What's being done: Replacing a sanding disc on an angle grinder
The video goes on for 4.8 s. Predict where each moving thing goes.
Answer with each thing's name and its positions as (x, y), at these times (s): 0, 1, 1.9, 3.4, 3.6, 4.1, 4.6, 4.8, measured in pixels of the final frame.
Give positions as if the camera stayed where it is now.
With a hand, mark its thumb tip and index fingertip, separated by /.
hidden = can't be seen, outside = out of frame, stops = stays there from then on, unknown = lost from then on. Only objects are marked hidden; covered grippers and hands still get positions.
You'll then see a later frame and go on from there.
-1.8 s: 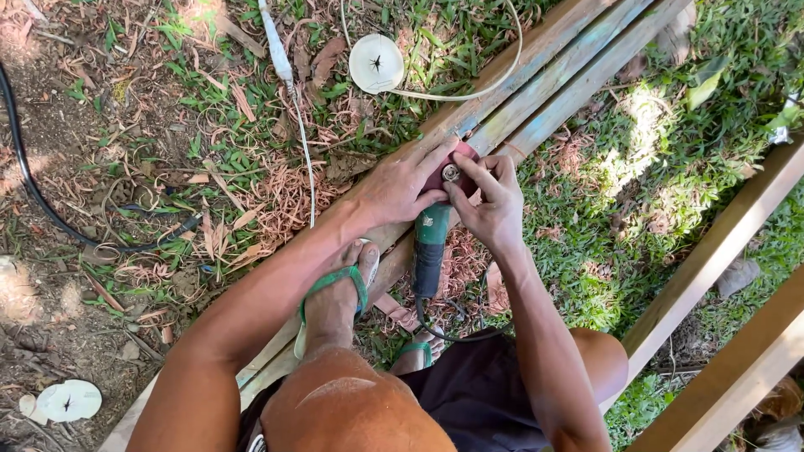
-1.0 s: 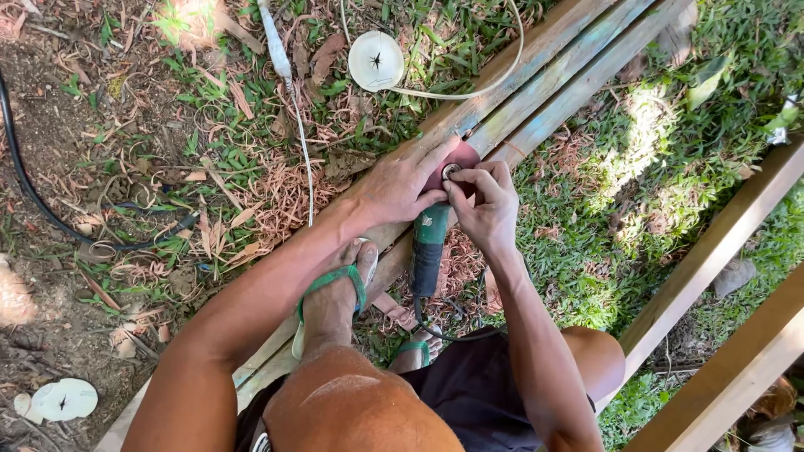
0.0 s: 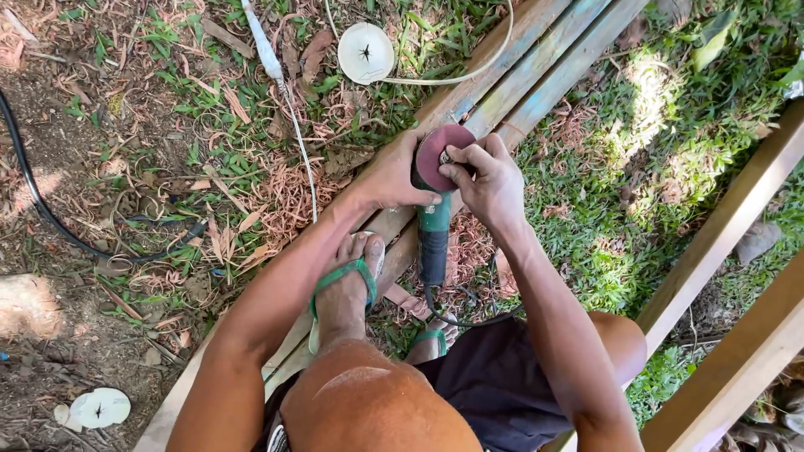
left hand: (440, 205)/(431, 136) (450, 197)/(421, 153) (447, 199)/(418, 156) stops
right hand: (442, 165)/(452, 155) (442, 167)/(451, 155) (427, 163)/(447, 162) (439, 169)/(448, 164) (436, 164)/(452, 171) (446, 163)/(445, 152) (436, 165)/(455, 169) (445, 162)/(460, 160)

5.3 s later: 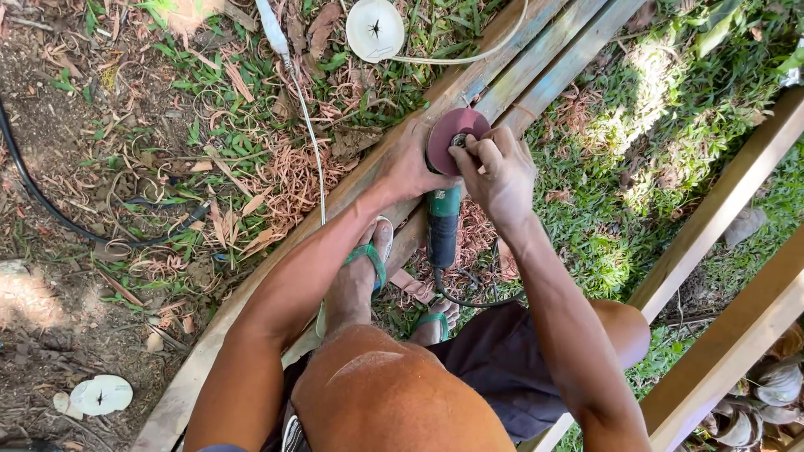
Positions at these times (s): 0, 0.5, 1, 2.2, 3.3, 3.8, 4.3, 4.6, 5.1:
left hand: (463, 184)/(434, 140) (462, 183)/(437, 137) (469, 185)/(446, 126) (464, 186)/(434, 140) (464, 186)/(439, 133) (467, 181)/(437, 135) stops
right hand: (455, 149)/(471, 150) (452, 149)/(466, 142) (455, 196)/(436, 110) (462, 149)/(463, 136) (458, 149)/(458, 137) (451, 144)/(473, 148) (455, 148)/(466, 141) (452, 146)/(477, 153) (435, 172)/(506, 109)

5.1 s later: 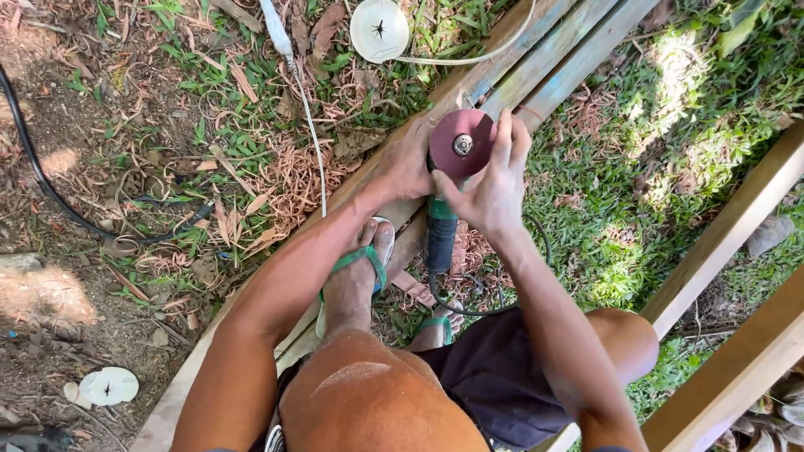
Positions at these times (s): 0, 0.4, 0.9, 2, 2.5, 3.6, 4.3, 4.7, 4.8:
green and black angle grinder: (441, 210) (442, 209) (442, 206) (440, 205) (442, 206) (450, 203) (482, 225) (466, 225) (484, 240)
maroon sanding disc: (461, 143) (461, 143) (461, 143) (457, 143) (456, 143) (473, 142) (564, 160) (535, 155) (563, 181)
small metal lock nut: (462, 144) (462, 145) (462, 145) (457, 145) (459, 144) (476, 144) (511, 151) (539, 158) (566, 185)
left hand: (453, 181)/(441, 140) (443, 178)/(440, 143) (457, 180)/(440, 141) (465, 187)/(442, 132) (466, 188)/(440, 138) (471, 188)/(442, 145) (530, 221)/(495, 152) (502, 213)/(484, 150) (524, 237)/(503, 169)
right hand: (436, 174)/(508, 110) (440, 172)/(499, 108) (438, 173)/(510, 105) (456, 150)/(464, 138) (456, 150)/(465, 137) (422, 225)/(461, 200) (451, 253)/(474, 216) (608, 259)/(612, 199) (650, 286)/(696, 165)

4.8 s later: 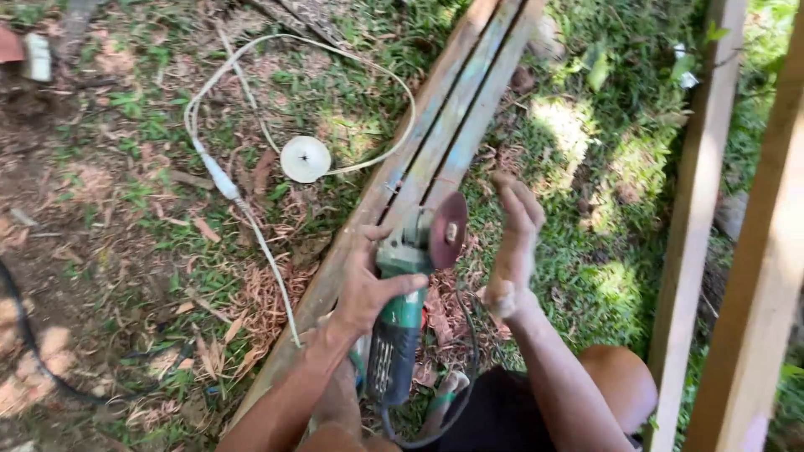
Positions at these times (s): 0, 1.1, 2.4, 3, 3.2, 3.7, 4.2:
green and black angle grinder: (402, 299) (420, 293) (400, 315) (410, 317) (409, 316) (415, 309) (443, 294)
maroon sanding disc: (448, 230) (487, 253) (458, 258) (481, 267) (478, 267) (480, 267) (502, 263)
left hand: (433, 286)/(401, 236) (463, 292)/(432, 261) (428, 297)/(401, 248) (446, 309)/(423, 267) (444, 309)/(425, 270) (444, 303)/(432, 272) (452, 314)/(461, 291)
right hand: (513, 294)/(508, 189) (568, 266)/(522, 175) (459, 256)/(479, 210) (525, 269)/(491, 201) (523, 241)/(478, 196) (520, 226)/(463, 199) (563, 225)/(496, 185)

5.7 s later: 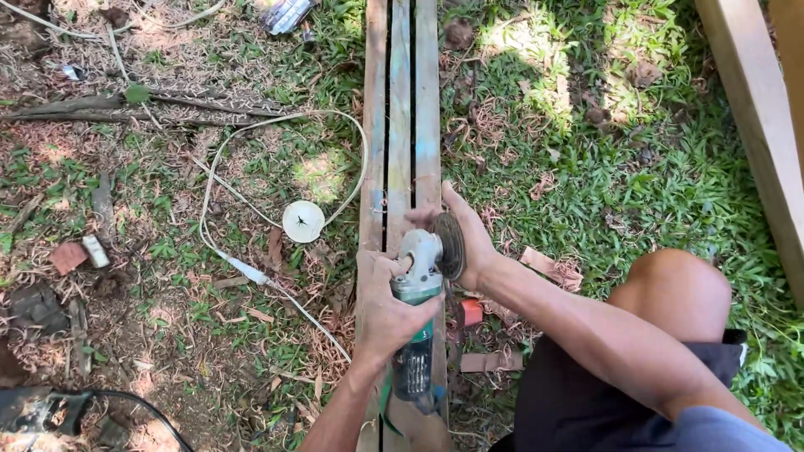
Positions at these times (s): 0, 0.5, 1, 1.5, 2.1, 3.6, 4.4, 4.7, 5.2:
green and black angle grinder: (417, 316) (418, 327) (426, 337) (427, 337) (366, 304) (331, 304) (306, 315) (303, 314) (317, 318)
maroon sanding disc: (450, 245) (449, 264) (453, 259) (461, 263) (350, 230) (277, 272) (252, 290) stops
small metal lock nut: hidden hidden hidden hidden (351, 228) (277, 272) (252, 290) stops
left hand: (439, 296)/(404, 271) (444, 304)/(403, 275) (452, 309)/(413, 275) (453, 308)/(417, 285) (362, 276)/(331, 265) (305, 281)/(321, 269) (295, 298)/(312, 287) (293, 300)/(307, 288) (303, 302)/(309, 296)
right hand: (450, 188)/(408, 216) (451, 235)/(418, 218) (465, 270)/(433, 224) (477, 282)/(446, 218) (427, 251)/(403, 274) (393, 348)/(371, 337) (368, 346)/(355, 351) (372, 341)/(377, 341) (383, 341)/(387, 352)

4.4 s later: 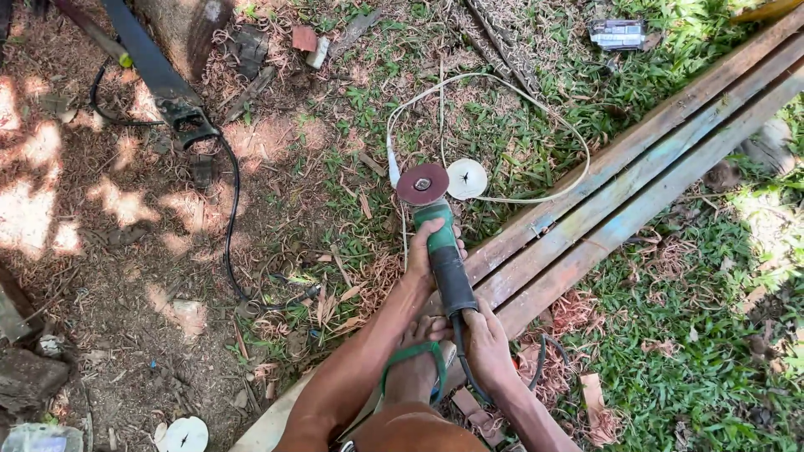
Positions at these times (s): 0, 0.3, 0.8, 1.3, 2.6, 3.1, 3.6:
green and black angle grinder: (440, 241) (435, 238) (443, 251) (447, 257) (586, 313) (618, 339) (663, 377)
left hand: (443, 222)/(455, 227) (437, 221)/(449, 223) (446, 230)/(448, 231) (454, 240)/(452, 237) (536, 334)/(544, 278) (412, 324)/(418, 313) (411, 316)/(416, 316)
right hand: (465, 309)/(447, 301) (469, 308)/(466, 311) (473, 317)/(463, 326) (473, 322)/(465, 326) (558, 347)/(560, 318) unknown

